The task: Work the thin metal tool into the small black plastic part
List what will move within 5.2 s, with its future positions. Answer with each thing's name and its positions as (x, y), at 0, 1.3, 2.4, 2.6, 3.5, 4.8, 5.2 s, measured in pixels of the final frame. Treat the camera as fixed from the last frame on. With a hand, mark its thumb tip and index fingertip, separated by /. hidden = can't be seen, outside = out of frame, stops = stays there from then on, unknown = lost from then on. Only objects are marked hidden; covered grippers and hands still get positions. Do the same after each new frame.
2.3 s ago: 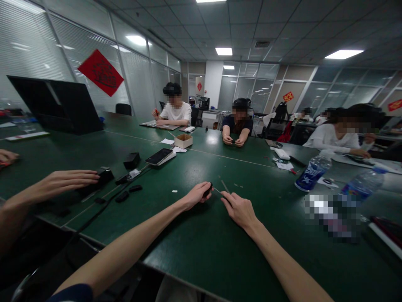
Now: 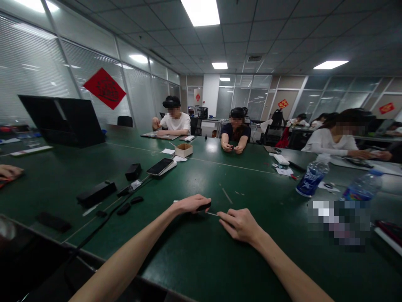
small black plastic part: (203, 206) (203, 194) (217, 210) (217, 210) (219, 204) (210, 195) (210, 195)
thin screwdriver with dark handle: (219, 216) (226, 207) (230, 203) (229, 203) (231, 202) (223, 207) (223, 207)
left hand: (211, 200)/(207, 213) (207, 198)/(205, 197) (220, 205)/(219, 211) (219, 206)/(218, 208) (221, 205)/(221, 205) (212, 193)/(215, 191) (212, 194)/(216, 193)
right hand: (223, 223)/(217, 216) (227, 211)/(224, 206) (223, 207)/(226, 209) (223, 208)/(226, 209) (225, 206)/(228, 208) (227, 212)/(222, 206) (226, 213)/(223, 206)

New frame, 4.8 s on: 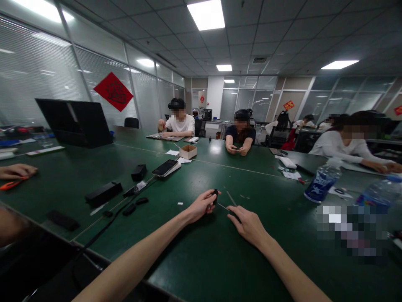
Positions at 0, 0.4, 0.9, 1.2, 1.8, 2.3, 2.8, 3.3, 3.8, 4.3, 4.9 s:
small black plastic part: (215, 197) (215, 198) (215, 198) (216, 201) (217, 204) (216, 199) (223, 204) (215, 198) (216, 200) (219, 203) (216, 199)
thin screwdriver with dark handle: (228, 211) (229, 210) (230, 212) (230, 213) (230, 217) (228, 213) (249, 196) (232, 211) stops
left hand: (217, 195)/(220, 194) (217, 196)/(221, 196) (217, 197)/(220, 196) (218, 199)/(220, 201) (220, 205)/(222, 206) (218, 198)/(221, 201) (224, 202)/(226, 204) (216, 194)/(220, 195) (218, 197)/(222, 197) (221, 203)/(223, 203) (218, 198)/(219, 201)
right hand: (232, 216)/(227, 209) (232, 216)/(228, 209) (232, 215)/(229, 210) (232, 216)/(228, 213) (233, 219)/(231, 221) (231, 216)/(228, 214) (249, 200)/(246, 197) (234, 213)/(229, 211) (234, 215)/(230, 212) (233, 217)/(230, 216) (233, 215)/(229, 212)

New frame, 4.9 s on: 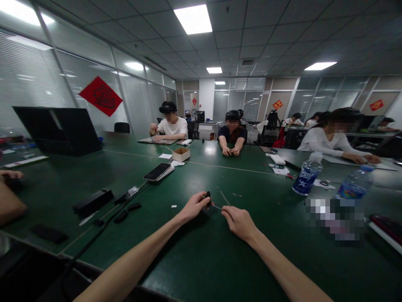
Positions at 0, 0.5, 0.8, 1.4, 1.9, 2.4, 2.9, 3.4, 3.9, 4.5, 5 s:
small black plastic part: (208, 199) (209, 200) (209, 200) (210, 200) (210, 200) (208, 195) (209, 197) (208, 203) (209, 206) (206, 208) (206, 208)
thin screwdriver with dark handle: (222, 211) (229, 202) (228, 205) (224, 211) (223, 212) (224, 207) (224, 205) (222, 211) (220, 213) stops
left hand: (210, 198)/(212, 201) (210, 197)/(214, 198) (210, 197)/(214, 197) (212, 199)/(216, 197) (212, 201)/(215, 199) (210, 194)/(213, 193) (208, 193)/(214, 195) (210, 197)/(215, 197) (212, 200)/(214, 209) stops
right hand: (225, 213)/(222, 210) (231, 206)/(227, 202) (229, 209)/(225, 206) (225, 213)/(222, 211) (224, 214)/(222, 212) (225, 209)/(222, 206) (226, 209)/(222, 207) (223, 214)/(220, 209) (222, 216)/(220, 212) (218, 217)/(217, 214) (218, 216)/(216, 214)

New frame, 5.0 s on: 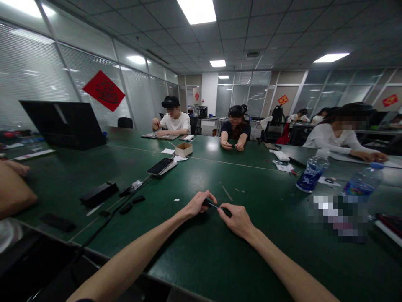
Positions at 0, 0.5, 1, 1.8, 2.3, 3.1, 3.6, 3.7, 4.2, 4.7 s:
small black plastic part: (209, 202) (208, 202) (208, 202) (206, 200) (207, 200) (206, 202) (208, 202) (207, 199) (210, 193) (210, 190)
left hand: (209, 190)/(216, 204) (208, 190)/(216, 204) (210, 192)/(215, 206) (208, 189)/(213, 203) (209, 190)/(214, 202) (208, 192)/(215, 203) (209, 190)/(216, 201) (207, 188)/(214, 198) (212, 190)/(214, 187) (211, 188)/(215, 186)

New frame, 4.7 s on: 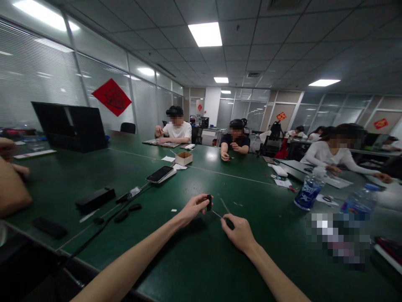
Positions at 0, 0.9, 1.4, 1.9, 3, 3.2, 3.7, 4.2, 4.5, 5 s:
small black plastic part: (209, 202) (209, 203) (209, 206) (209, 206) (209, 206) (207, 207) (204, 209) stops
left hand: (210, 200)/(214, 198) (211, 203)/(214, 198) (212, 209)/(216, 203) (212, 211)/(215, 204) (210, 202)/(214, 202) (208, 200)/(212, 204) (207, 198)/(210, 206) (207, 200)/(209, 211) stops
right hand: (224, 220)/(222, 220) (225, 219)/(223, 219) (225, 219)/(225, 220) (226, 219)/(224, 219) (226, 217)/(222, 213) (225, 217)/(222, 212) (223, 219)/(220, 213) stops

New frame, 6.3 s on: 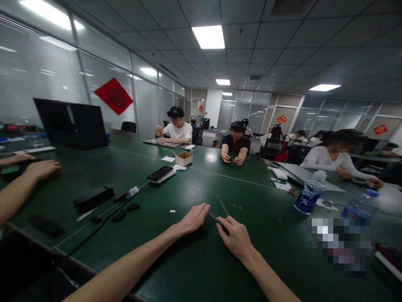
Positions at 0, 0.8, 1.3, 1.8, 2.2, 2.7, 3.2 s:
thin screwdriver with dark handle: (218, 221) (220, 225) (218, 223) (219, 228) (212, 233) (219, 223) (220, 219)
left hand: (209, 206)/(208, 216) (211, 212)/(206, 223) (210, 207)/(208, 218) (211, 217)/(204, 226) (210, 208)/(205, 222) (208, 202)/(206, 218) (210, 205)/(207, 216)
right hand: (221, 225)/(217, 219) (222, 230)/(217, 224) (220, 227)/(216, 221) (222, 233)/(216, 227) (216, 239)/(211, 233) (221, 225)/(218, 222) (222, 224)/(220, 221)

